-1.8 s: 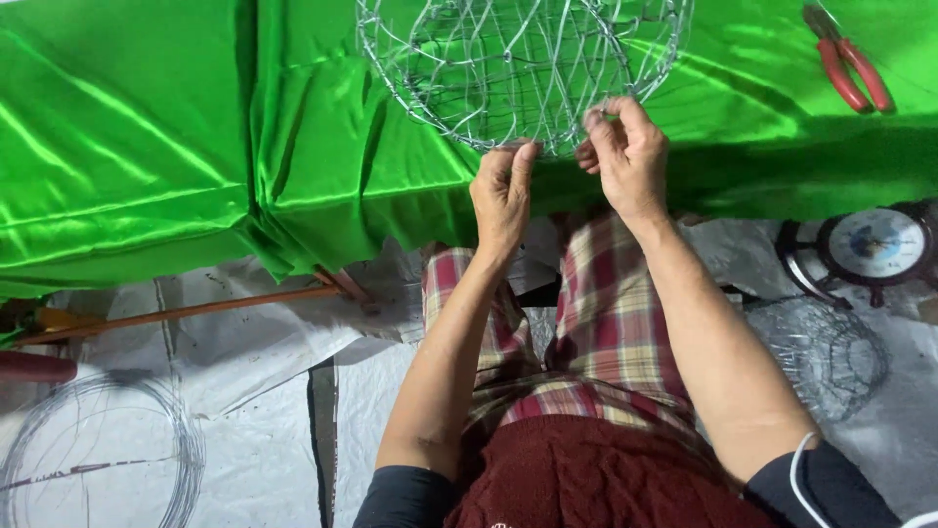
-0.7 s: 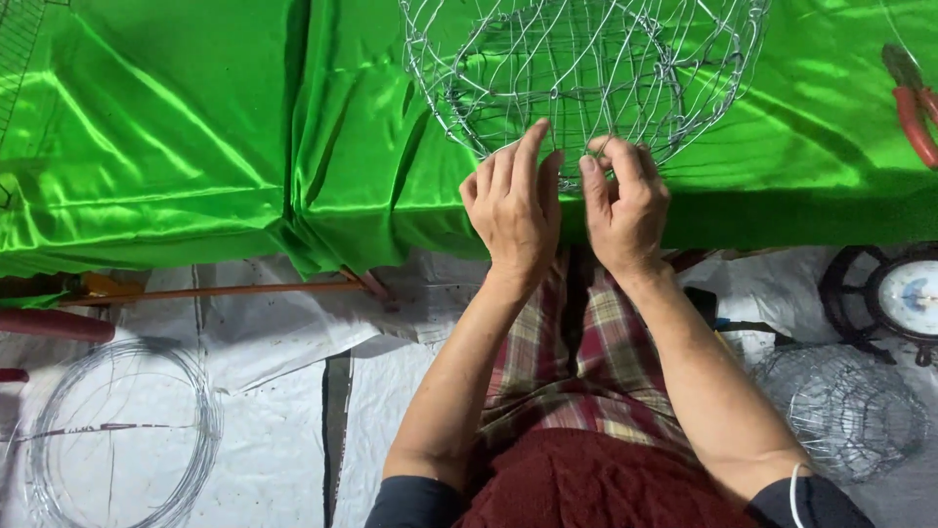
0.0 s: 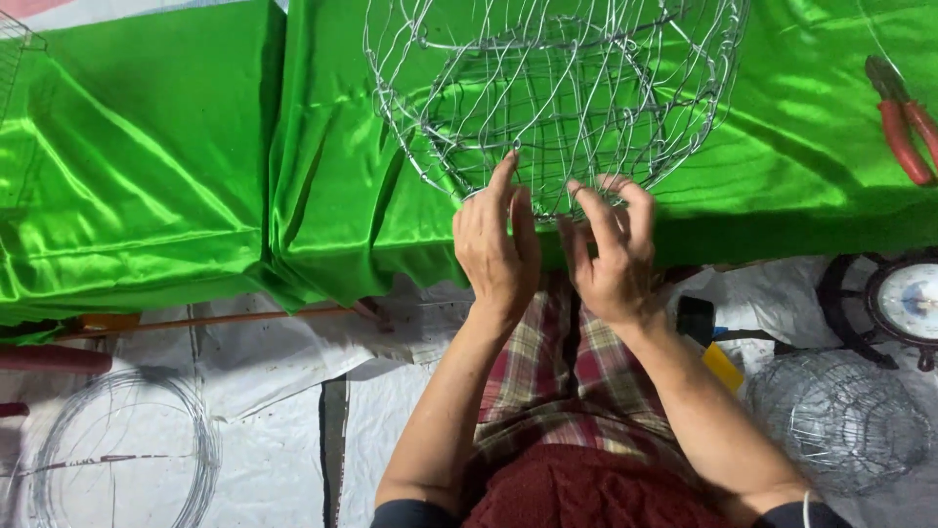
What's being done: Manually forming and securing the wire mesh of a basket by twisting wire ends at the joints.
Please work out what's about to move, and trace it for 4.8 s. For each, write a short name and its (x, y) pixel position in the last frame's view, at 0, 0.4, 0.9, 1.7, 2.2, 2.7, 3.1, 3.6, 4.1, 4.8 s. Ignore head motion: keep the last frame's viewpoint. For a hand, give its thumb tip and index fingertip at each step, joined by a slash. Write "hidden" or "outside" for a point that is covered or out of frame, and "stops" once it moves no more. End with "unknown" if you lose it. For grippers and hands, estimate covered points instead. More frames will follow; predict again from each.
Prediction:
large woven wire basket: (551, 85) (566, 67) (578, 62) (561, 59) (572, 82) (568, 75) (565, 80) (564, 112) (571, 123) (565, 117)
left hand: (525, 189)/(513, 157) (581, 179)/(566, 153) (569, 178)/(570, 152) (577, 187)/(573, 169) (432, 155)/(400, 125) (365, 110)/(344, 72) (364, 68)/(362, 36) (545, 255)/(506, 217) (551, 243)/(554, 227) (555, 226)/(554, 232)
right hand: (565, 214)/(571, 188) (617, 166)/(630, 157) (665, 176)/(675, 154) (712, 127)/(725, 91) (684, 119)/(697, 145) (714, 164)/(684, 176) (558, 219)/(585, 182) (622, 230)/(659, 213) (582, 246)/(587, 245) (576, 223)/(582, 241)

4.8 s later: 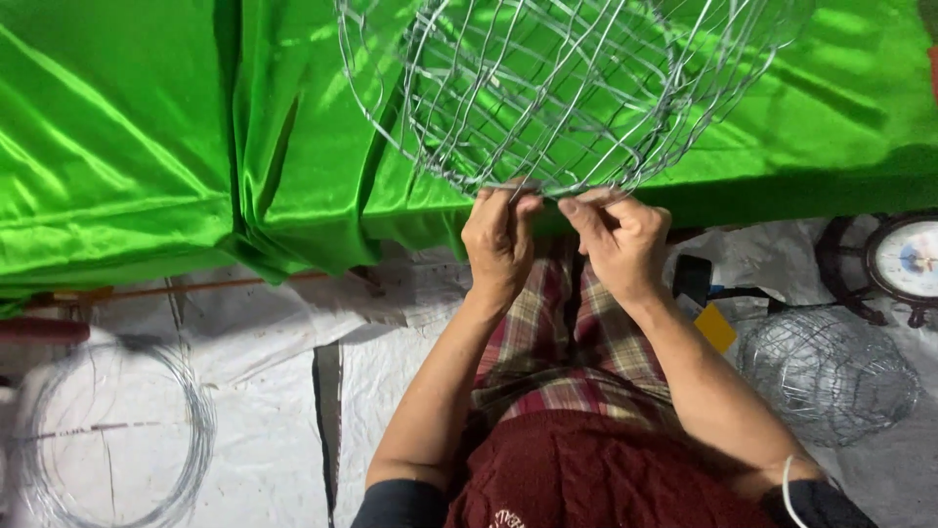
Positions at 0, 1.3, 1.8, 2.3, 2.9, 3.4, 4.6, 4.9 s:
large woven wire basket: (550, 73) (556, 74) (575, 57) (542, 37) (569, 10) outside outside outside
left hand: (538, 200)/(538, 206) (551, 210)/(542, 215) (454, 219)/(434, 195) (352, 77)/(330, 39) (441, 103)/(376, 55) (532, 118)/(455, 68) (451, 94)/(416, 51) (439, 72)/(435, 61)
right hand: (562, 195)/(569, 214) (613, 197)/(616, 198) (752, 151)/(786, 124) (712, 86)/outside (679, 164)/(765, 110) (532, 74)/(576, 25) (518, 20)/(588, 44) (560, 6)/(611, 10)

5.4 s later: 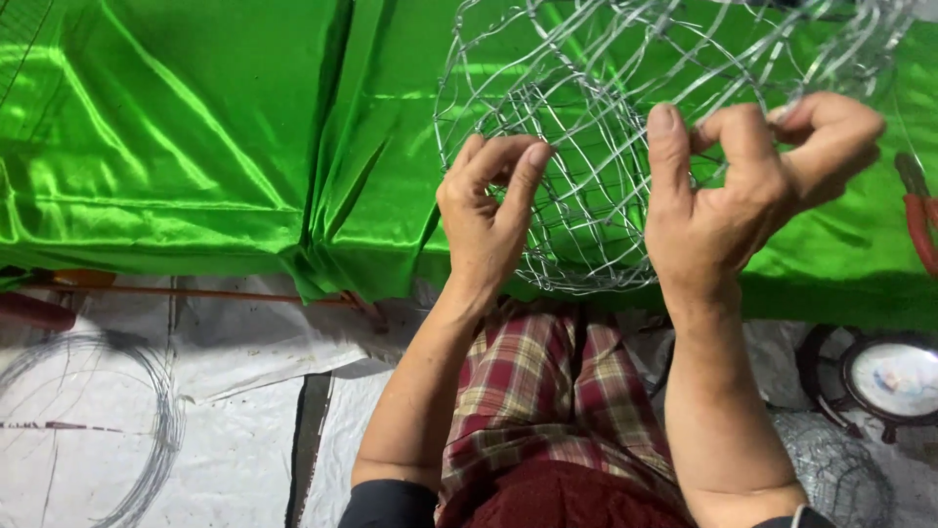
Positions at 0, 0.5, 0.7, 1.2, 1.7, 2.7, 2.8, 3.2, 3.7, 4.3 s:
large woven wire basket: (638, 114) (657, 117) (667, 124) (670, 130) (658, 131) (651, 142) (647, 146) (650, 153) (679, 142) (622, 147)
left hand: (546, 151)/(545, 150) (681, 229)/(669, 194) (665, 226)/(670, 193) (659, 222)/(669, 194) (671, 227)/(653, 179) (669, 231)/(650, 179) (667, 230)/(646, 180) (667, 234)/(653, 186) (646, 250)/(632, 201) (454, 170)/(409, 115)
right hand: (660, 104)/(710, 159) (748, 182)/(741, 174) (728, 190)/(740, 205) (728, 180)/(735, 214) (723, 188)/(727, 201) (743, 215)/(750, 198) (750, 209)/(750, 201) (726, 250)/(750, 212) (804, 222)/(827, 179) (731, 185)/(854, 76)

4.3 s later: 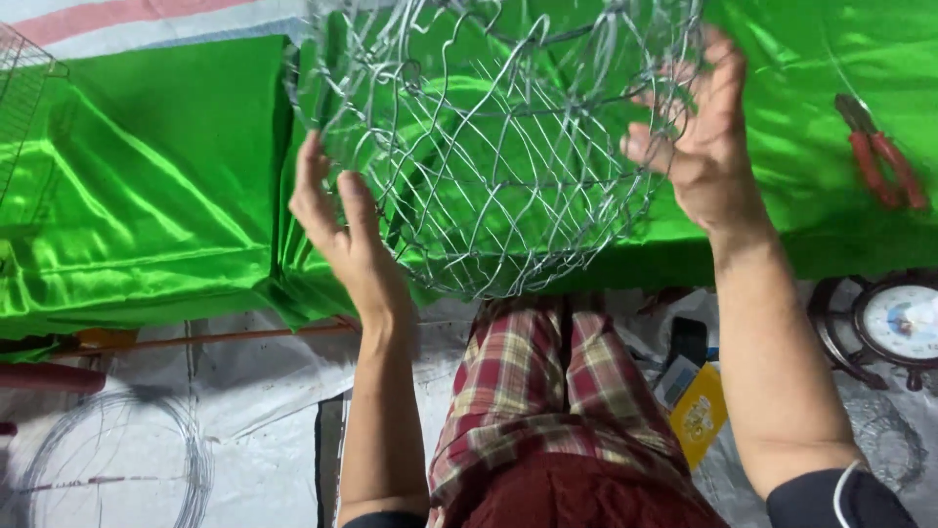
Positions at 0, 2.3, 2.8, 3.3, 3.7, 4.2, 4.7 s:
large woven wire basket: (498, 129) (557, 100) (586, 71) (618, 63) (571, 28) (528, 28) (536, 26)
right hand: (628, 142)/(695, 21) (653, 197)/(713, 119) (634, 193)/(694, 122) (658, 181)/(726, 110) (687, 150)/(725, 103) (559, 157)/(597, 151) (595, 162)/(629, 146)

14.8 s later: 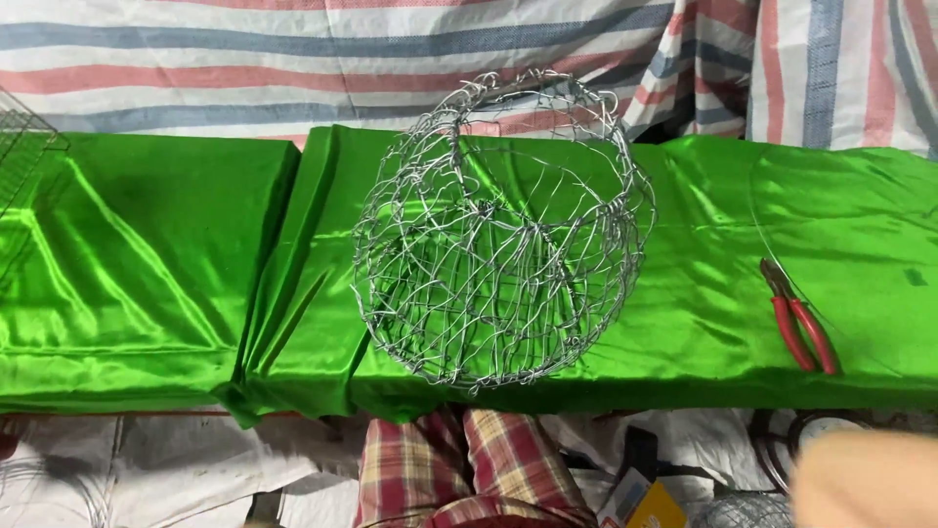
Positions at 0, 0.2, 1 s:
right hand: outside/(921, 411) (865, 402)/(844, 389) (549, 334)/(559, 323)

